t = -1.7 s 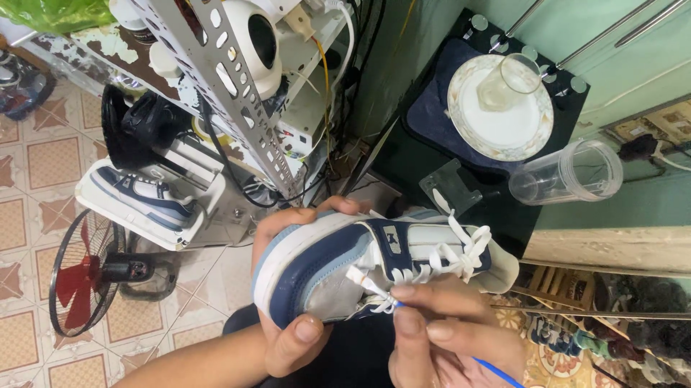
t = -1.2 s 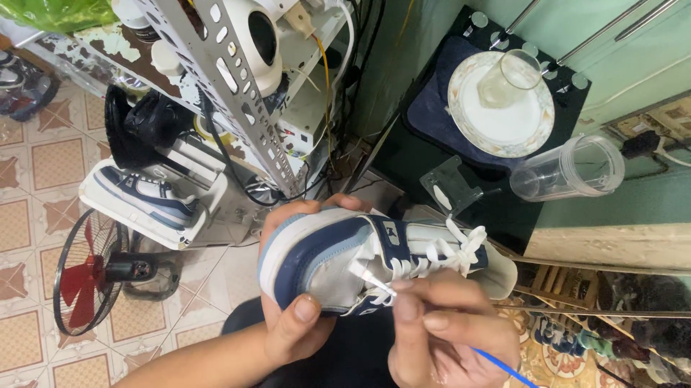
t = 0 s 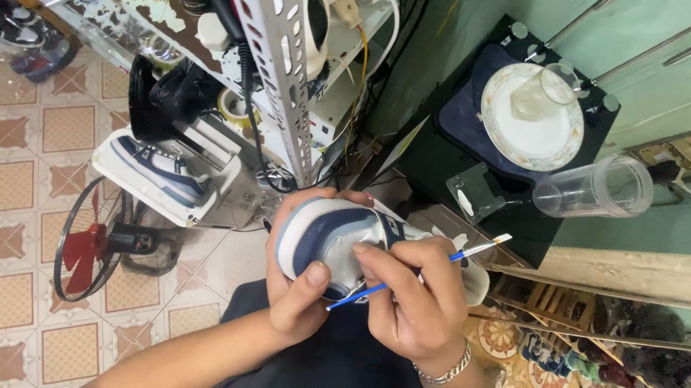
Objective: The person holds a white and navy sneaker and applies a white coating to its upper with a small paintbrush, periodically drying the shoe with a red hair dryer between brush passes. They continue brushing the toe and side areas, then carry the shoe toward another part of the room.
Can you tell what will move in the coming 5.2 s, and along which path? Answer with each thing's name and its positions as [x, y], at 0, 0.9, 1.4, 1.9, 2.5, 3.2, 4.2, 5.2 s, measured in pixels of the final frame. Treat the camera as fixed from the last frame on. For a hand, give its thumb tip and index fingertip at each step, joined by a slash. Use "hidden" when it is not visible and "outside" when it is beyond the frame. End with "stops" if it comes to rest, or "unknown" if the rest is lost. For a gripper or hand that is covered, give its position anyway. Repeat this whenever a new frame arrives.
white and navy sneaker: [356, 246] [353, 246] [352, 247] [352, 247] [366, 262] [355, 262] [352, 259] [263, 270]
small blue paintbrush: [419, 273] [416, 275] [414, 274] [413, 277] [467, 295] [422, 301] [414, 309] hidden
left hand: [317, 269]/[329, 191] [318, 278]/[327, 195] [316, 279]/[326, 195] [316, 280]/[326, 197] [279, 232]/[328, 190] [274, 236]/[329, 196] [266, 237]/[323, 197] [187, 177]/[238, 188]
right hand: [370, 263]/[364, 248] [363, 272]/[354, 255] [362, 270]/[354, 255] [361, 272]/[354, 259] [557, 376]/[510, 324] [393, 287]/[426, 295] [387, 289]/[414, 302] [314, 294]/[310, 252]

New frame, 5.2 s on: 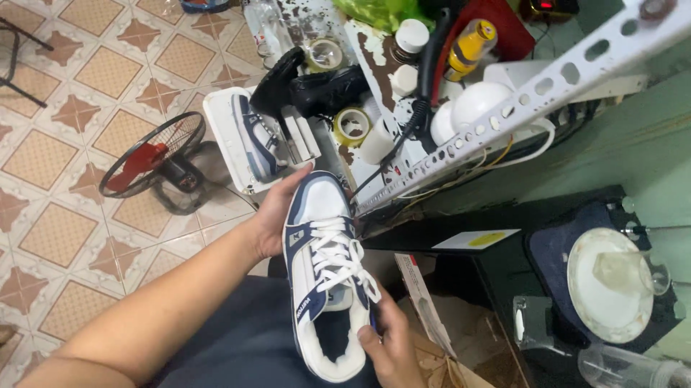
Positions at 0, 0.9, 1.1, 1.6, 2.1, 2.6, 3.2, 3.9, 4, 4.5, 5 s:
white and navy sneaker: [327, 275] [268, 212] [243, 204] [243, 196] [256, 206] [265, 218] [311, 254] [454, 285] [458, 287] [464, 299] [499, 326]
small blue paintbrush: hidden [348, 258] [351, 266] [359, 282] [366, 296] [382, 286] [470, 326] [576, 363] [571, 363] [566, 366] outside
left hand: [312, 164]/[348, 196] [275, 242]/[241, 201] [249, 236]/[213, 197] [245, 212]/[220, 190] [255, 227]/[227, 196] [264, 256]/[230, 194] [288, 250]/[286, 194] [445, 313]/[444, 230] [446, 313]/[448, 232] [446, 331]/[457, 249] [480, 364]/[483, 267]
right hand: [360, 320]/[364, 279] [327, 258]/[335, 225] [353, 289]/[373, 264] [396, 322]/[396, 320] [357, 283]/[356, 273] [385, 268]/[365, 251] [463, 316]/[468, 315] [571, 352]/[582, 363] [565, 351]/[578, 362] [554, 352]/[569, 360] outside

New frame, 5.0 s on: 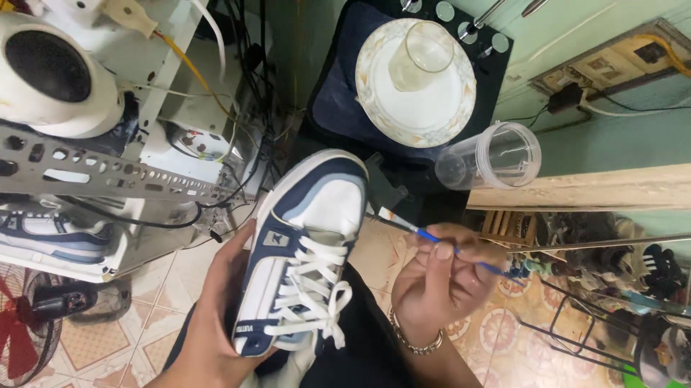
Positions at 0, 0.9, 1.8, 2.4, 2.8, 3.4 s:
white and navy sneaker: [302, 272] [295, 285] [297, 283] stops
small blue paintbrush: [448, 246] [406, 298] [409, 304] [408, 305] [407, 301] [408, 312]
left hand: [293, 332]/[251, 226] [288, 345]/[239, 238] [292, 342]/[240, 238] [295, 340]/[243, 236] stops
right hand: [443, 245]/[463, 247] [387, 271]/[412, 281] [389, 273]/[413, 280] [388, 275]/[414, 285] stops

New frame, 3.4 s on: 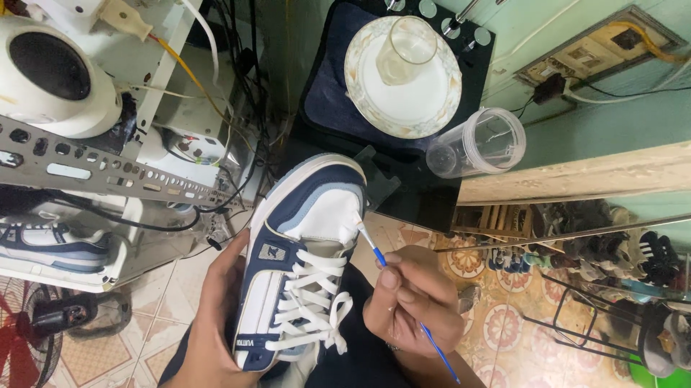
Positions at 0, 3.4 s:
white and navy sneaker: [300, 278] [132, 211]
left hand: [297, 332]/[244, 234] [173, 251]/[161, 244]

